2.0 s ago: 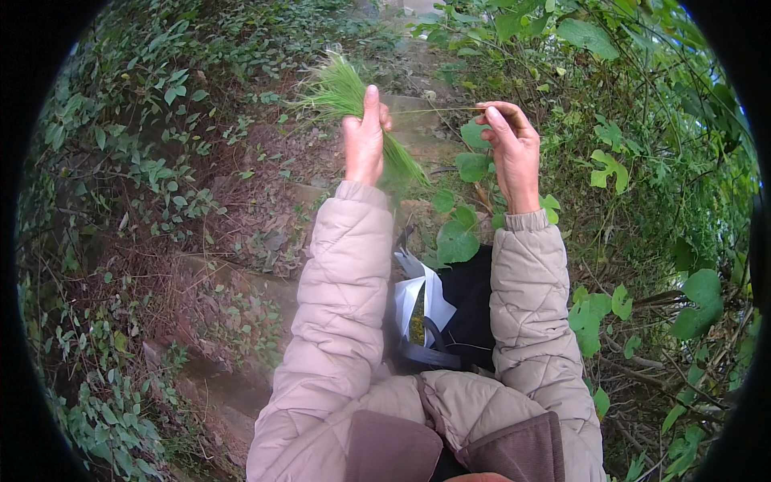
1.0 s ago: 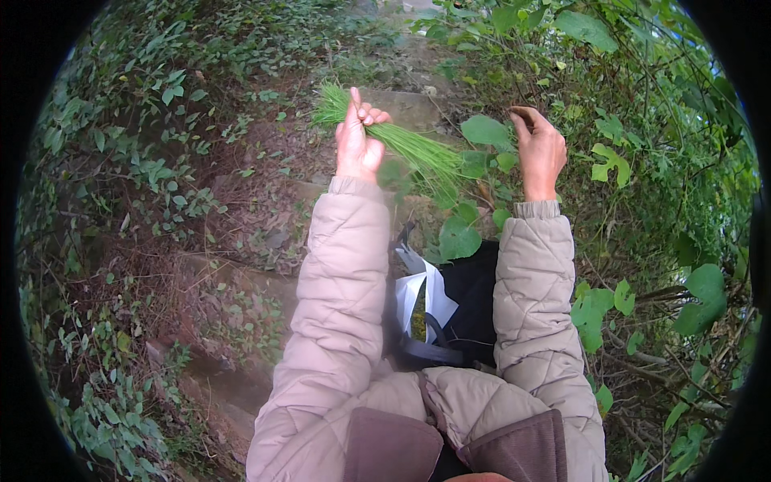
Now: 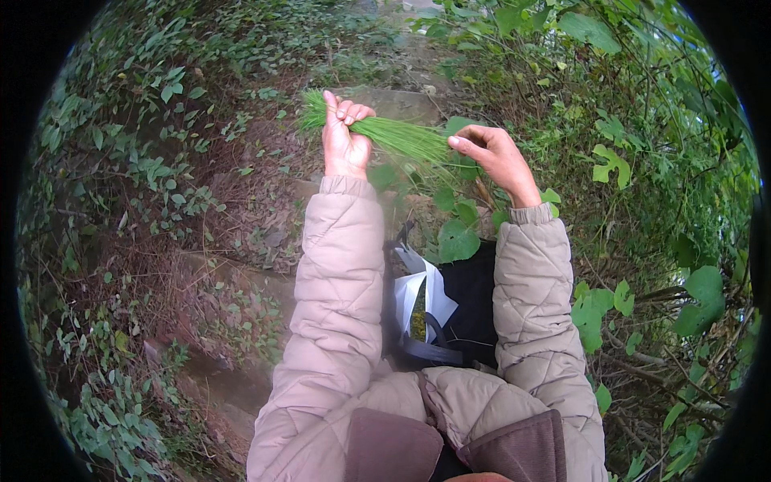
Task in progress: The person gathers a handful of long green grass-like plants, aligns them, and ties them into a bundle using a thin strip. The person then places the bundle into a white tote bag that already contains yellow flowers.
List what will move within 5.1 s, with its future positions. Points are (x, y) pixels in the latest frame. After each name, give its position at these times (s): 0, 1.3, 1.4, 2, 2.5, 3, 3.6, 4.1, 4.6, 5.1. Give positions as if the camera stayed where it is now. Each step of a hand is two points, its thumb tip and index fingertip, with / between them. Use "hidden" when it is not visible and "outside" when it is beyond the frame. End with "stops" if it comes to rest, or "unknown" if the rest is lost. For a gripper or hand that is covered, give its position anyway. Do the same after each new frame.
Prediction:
bunch of long green grass: (378, 130) (366, 127) (365, 127) (358, 126) (361, 129) (379, 129) (364, 126) (364, 128) (366, 128) (371, 126)
right hand: (451, 142)/(453, 143) (447, 140)/(449, 135) (467, 120)/(461, 121) (455, 144)/(449, 163) (471, 127)/(477, 116) (444, 124)/(444, 122) (495, 121)/(500, 117) (447, 138)/(450, 134) (487, 118)/(492, 108) (418, 162)/(421, 138)

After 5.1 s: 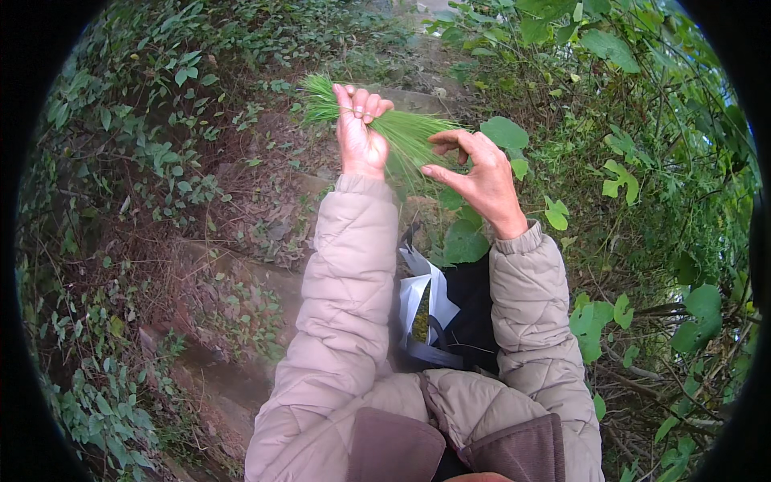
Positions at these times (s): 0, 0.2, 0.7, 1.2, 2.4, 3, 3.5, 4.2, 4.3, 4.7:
bunch of long green grass: (388, 125) (392, 124) (403, 135) (396, 135) (401, 135) (406, 137) (397, 134) stops
left hand: (328, 87)/(348, 92) (334, 86)/(355, 91) (367, 88)/(384, 101) (357, 87)/(372, 100) (354, 86)/(370, 98) (358, 87)/(372, 101) (350, 86)/(364, 100) (349, 86)/(365, 98) (348, 86)/(363, 99) (340, 87)/(355, 99)
right hand: (434, 165)/(438, 141) (437, 155)/(443, 142) (536, 109)/(530, 105) (501, 117)/(506, 108) (511, 123)/(518, 118) (468, 138)/(466, 132) (479, 141)/(484, 134) (515, 122)/(506, 116) (523, 129)/(535, 110) (476, 164)/(483, 157)

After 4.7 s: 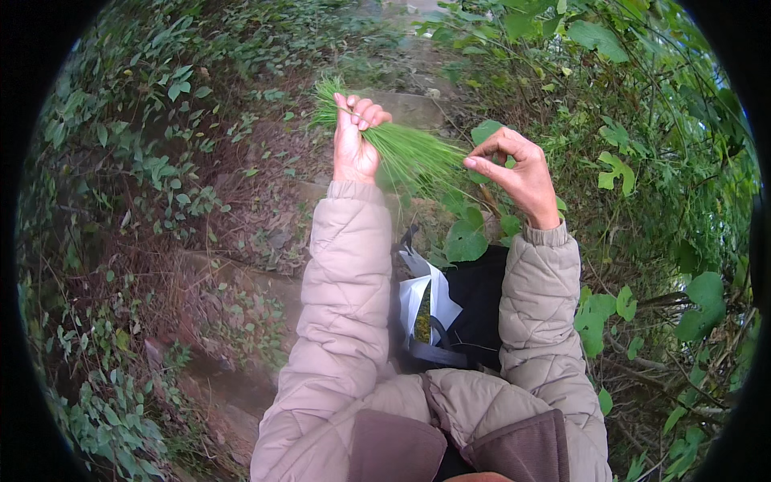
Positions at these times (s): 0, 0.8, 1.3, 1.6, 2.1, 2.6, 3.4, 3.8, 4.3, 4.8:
bunch of long green grass: (384, 137) (401, 144) (393, 140) (393, 138) (392, 136) (388, 137) (387, 127) stops
left hand: (331, 94)/(346, 106) (359, 93)/(365, 109) (341, 94)/(351, 108) (338, 92)/(349, 107) (340, 89)/(351, 105) (336, 94)/(343, 111) (320, 102)/(339, 109) (320, 102)/(338, 112) (327, 95)/(349, 104) (336, 94)/(358, 105)
right hand: (468, 163)/(475, 156) (478, 143)/(474, 146) (508, 127)/(507, 126) (452, 161)/(450, 145) (441, 161)/(444, 144) (539, 122)/(539, 107) (429, 162)/(437, 150) (486, 127)/(483, 123) (443, 155)/(439, 138) (427, 157)/(427, 139)

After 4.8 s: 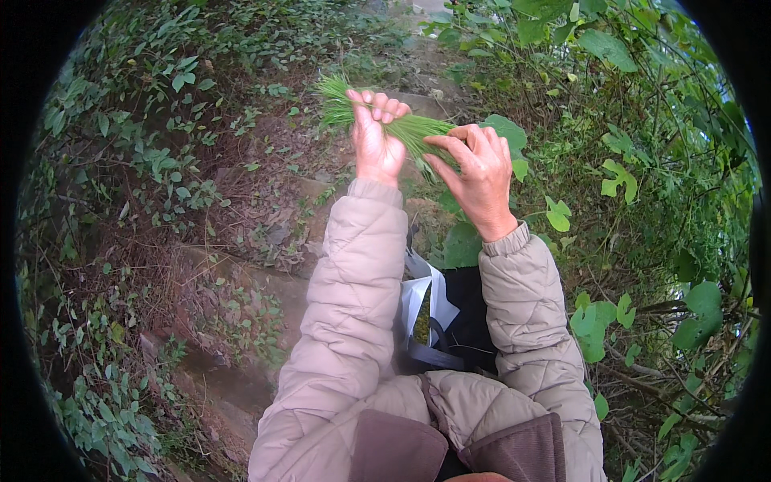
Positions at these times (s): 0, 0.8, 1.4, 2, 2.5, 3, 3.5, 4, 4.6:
bunch of long green grass: (398, 127) (404, 132) (400, 128) (401, 129) (404, 128) (417, 135) (408, 130) (427, 122) (435, 126)
left hand: (343, 91)/(366, 103) (348, 92)/(368, 104) (350, 90)/(371, 102) (353, 90)/(374, 102) (398, 84)/(413, 104) (426, 96)/(432, 119) (432, 106)/(426, 131) (442, 130)/(427, 138) (456, 131)/(435, 134)
right hand: (433, 158)/(434, 140) (524, 114)/(526, 101) (438, 163)/(435, 145) (435, 160)/(440, 151) (456, 132)/(454, 132) (487, 121)/(479, 116) (482, 123)/(487, 101) (439, 126)/(441, 111) (467, 106)/(463, 100)

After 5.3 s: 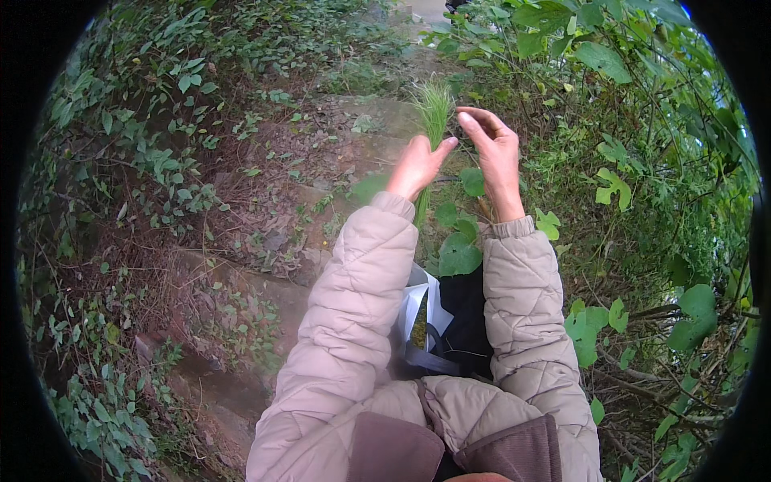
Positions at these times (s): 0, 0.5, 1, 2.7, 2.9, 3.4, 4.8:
bunch of long green grass: (430, 141) (430, 155) (424, 151) (414, 144) (433, 137) (438, 148) (457, 154)
left hand: (455, 142)/(432, 156) (456, 132)/(448, 143) (447, 132)/(447, 138) (443, 132)/(440, 132) (452, 153)/(443, 133) (423, 124)/(438, 125) (447, 138)/(449, 128)
right hand: (463, 116)/(461, 111) (478, 115)/(472, 113) (496, 109)/(491, 102) (454, 137)/(458, 131) (434, 141)/(431, 138) (470, 131)/(464, 129) (468, 138)/(465, 125)

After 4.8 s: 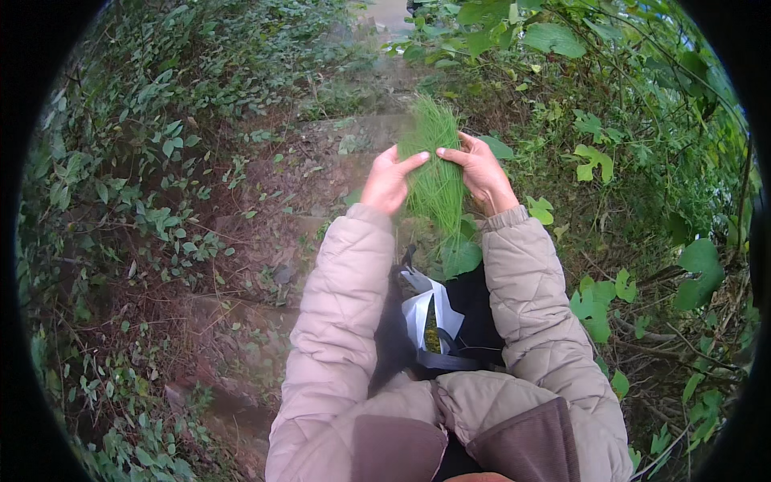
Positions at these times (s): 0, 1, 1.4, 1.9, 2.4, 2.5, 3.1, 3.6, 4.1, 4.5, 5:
bunch of long green grass: (435, 163) (432, 168) (434, 171) (431, 175) (443, 172) (445, 171) (446, 167) (437, 168) (403, 161) (400, 159) (395, 165)
left hand: (422, 150)/(423, 139) (418, 151)/(422, 143) (413, 151)/(419, 146) (411, 153)/(418, 145) (403, 150)/(412, 142) (402, 151)/(412, 143) (398, 139)/(415, 143) (405, 137)/(425, 147) (383, 131)/(387, 121) (384, 135)/(384, 119) (376, 132)/(383, 126)
right hand: (442, 145)/(438, 132) (433, 147)/(434, 136) (439, 146)/(439, 133) (420, 159)/(430, 132) (445, 138)/(443, 136) (446, 136)/(445, 136) (444, 135)/(438, 139) (427, 151)/(424, 154) (413, 165)/(414, 141) (428, 139)/(421, 142) (413, 153)/(412, 151)

